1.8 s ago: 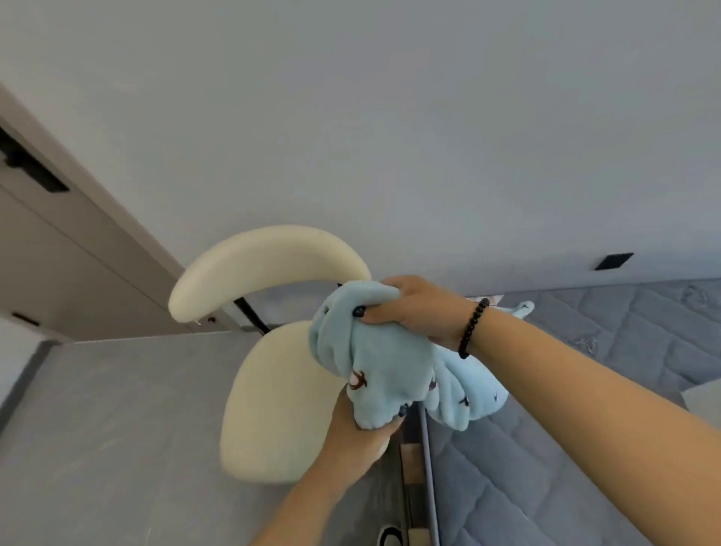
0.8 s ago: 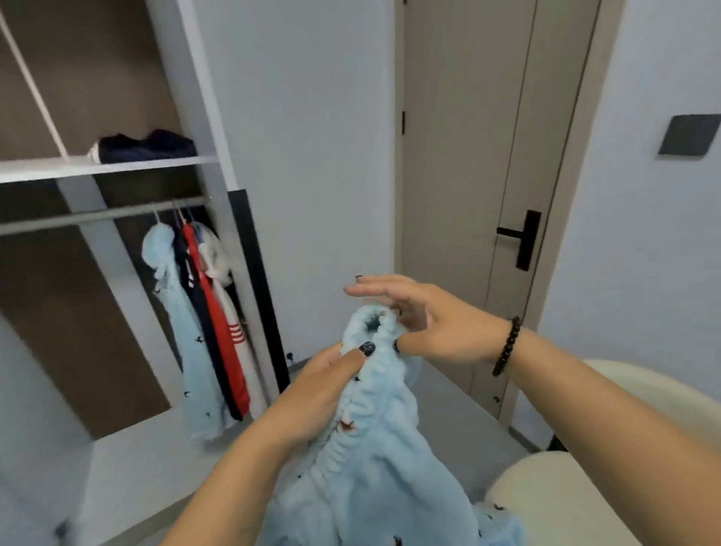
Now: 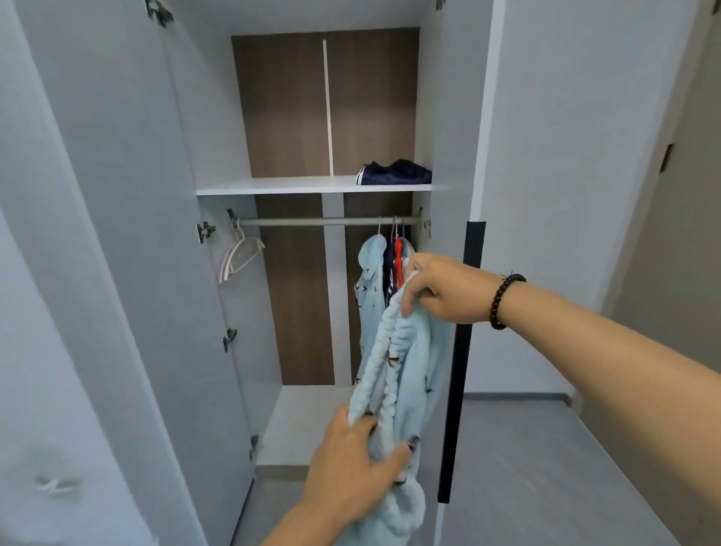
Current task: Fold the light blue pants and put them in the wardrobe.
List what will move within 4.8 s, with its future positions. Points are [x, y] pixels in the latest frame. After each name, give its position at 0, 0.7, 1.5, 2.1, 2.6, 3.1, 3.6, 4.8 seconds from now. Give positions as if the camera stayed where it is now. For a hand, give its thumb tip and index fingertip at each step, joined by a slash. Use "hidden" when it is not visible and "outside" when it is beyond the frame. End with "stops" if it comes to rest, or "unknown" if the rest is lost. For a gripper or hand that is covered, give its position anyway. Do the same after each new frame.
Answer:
light blue fleece pants: [394, 411] [455, 443] [422, 412] [369, 405] [381, 418] [374, 434] [345, 422] [281, 523]
left hand: [410, 443]/[393, 416] [417, 436]/[378, 411] [385, 299]/[383, 313] [270, 314]/[278, 314] [260, 347]/[251, 351] [316, 338]/[312, 343] [350, 348]/[340, 311] [226, 431]/[237, 420]
right hand: [417, 293]/[401, 315] [528, 320]/[507, 329] [457, 379]/[438, 355] [457, 350]/[475, 356] [451, 297]/[486, 298] [436, 323]/[455, 321] [337, 301]/[332, 304] [309, 423]/[307, 410]

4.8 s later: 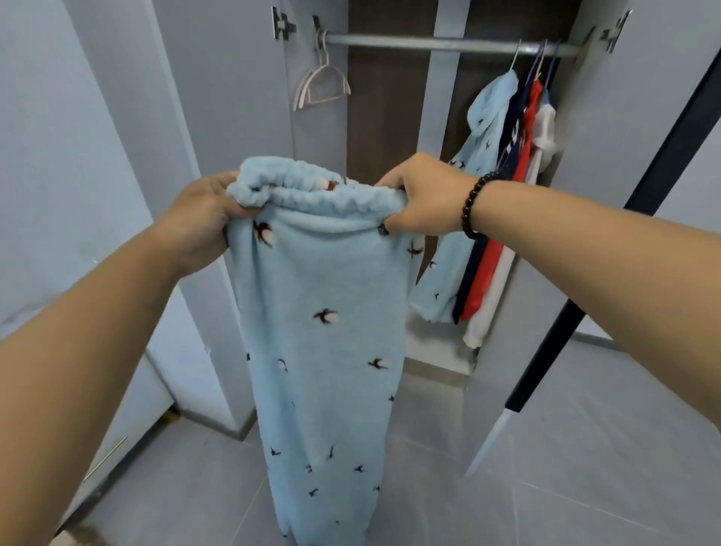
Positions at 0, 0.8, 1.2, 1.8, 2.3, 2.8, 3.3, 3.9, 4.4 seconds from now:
light blue fleece pants: [323, 343] outside outside outside outside outside hidden outside outside
left hand: [267, 208]/[282, 192] outside unknown
right hand: [383, 229]/[382, 216] outside outside outside outside outside unknown

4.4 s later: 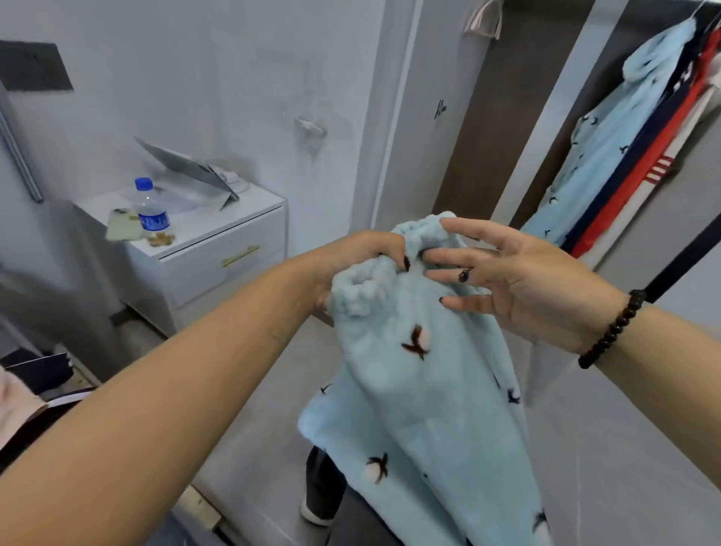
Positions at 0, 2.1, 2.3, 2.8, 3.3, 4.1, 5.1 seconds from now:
light blue fleece pants: [434, 405] [466, 452] [484, 453] [531, 459] [510, 473] [470, 475] outside
left hand: [402, 272]/[425, 285] [329, 358]/[315, 347] [482, 327]/[481, 313] [616, 359]/[607, 369] [553, 348]/[546, 358] [478, 401]/[484, 373] outside/[687, 508]
right hand: [456, 283]/[435, 229] [561, 477]/[558, 429] [568, 472]/[580, 412] [595, 478]/[610, 444] [574, 498]/outside [536, 495]/[507, 476] outside

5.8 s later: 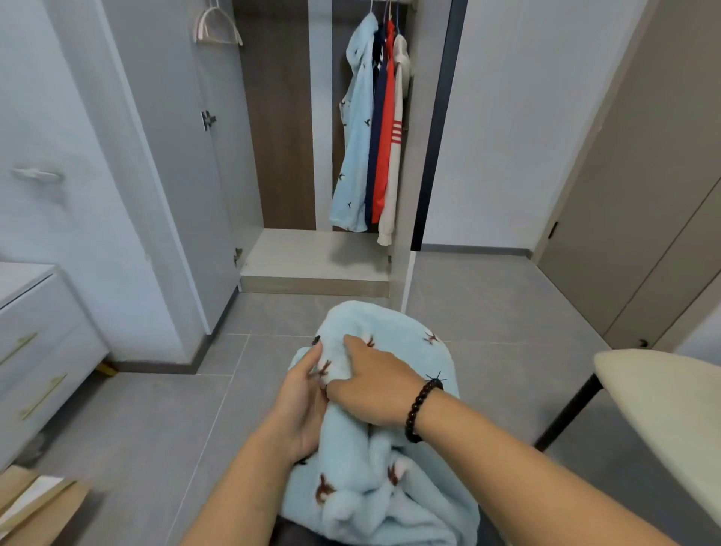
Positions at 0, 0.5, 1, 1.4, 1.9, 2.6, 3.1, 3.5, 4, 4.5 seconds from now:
light blue fleece pants: [377, 433] [351, 425] [319, 416] [306, 418] [298, 423] [274, 418] [282, 411] [279, 424] [279, 417] [286, 405]
left hand: [328, 343]/[364, 358] [317, 392]/[320, 370] [310, 324]/[301, 290] [318, 340]/[319, 329] [296, 335]/[326, 325] [301, 304]/[291, 312] [203, 398]/[184, 376] [170, 414]/[164, 432] [173, 415]/[168, 425] [248, 374]/[214, 349]
right hand: [327, 379]/[338, 357] [363, 381]/[351, 341] [313, 432]/[314, 372] [296, 455]/[303, 400] [349, 483]/[365, 402] [345, 450]/[335, 438] [255, 329]/[250, 327] [202, 335]/[217, 328] [215, 316]/[226, 322] [275, 355]/[282, 323]

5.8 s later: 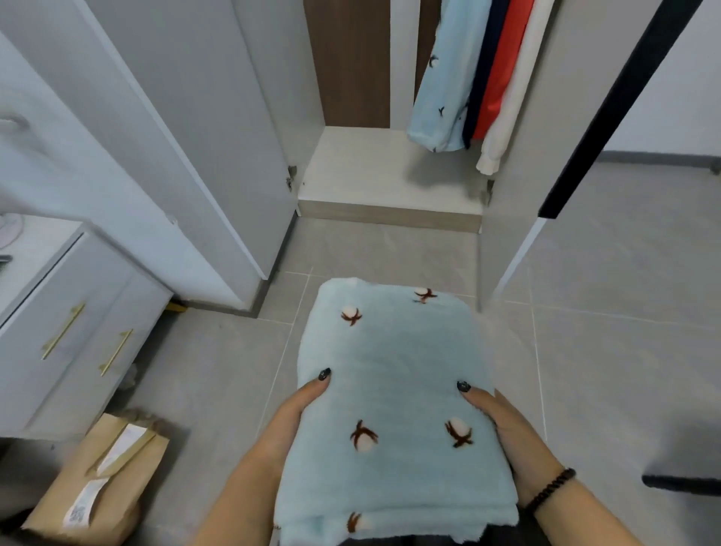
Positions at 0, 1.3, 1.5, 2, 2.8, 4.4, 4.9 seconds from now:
light blue fleece pants: [394, 405] hidden hidden hidden hidden outside hidden

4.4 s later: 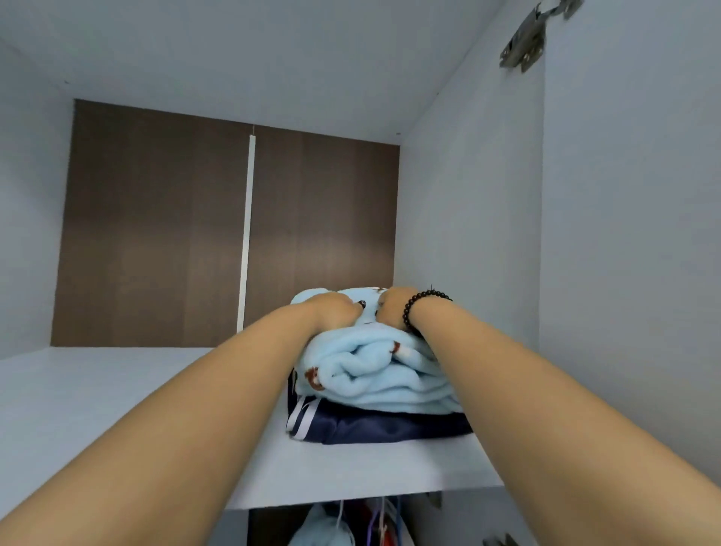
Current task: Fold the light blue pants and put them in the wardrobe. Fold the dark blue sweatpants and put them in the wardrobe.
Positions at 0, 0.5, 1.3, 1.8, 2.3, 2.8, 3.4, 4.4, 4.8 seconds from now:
light blue fleece pants: [372, 355] [345, 364] [450, 434] [450, 434] hidden hidden hidden hidden hidden
left hand: [357, 305]/[345, 315] [302, 356]/[276, 399] unknown
right hand: [378, 319]/[381, 317] [384, 341]/[380, 327] unknown

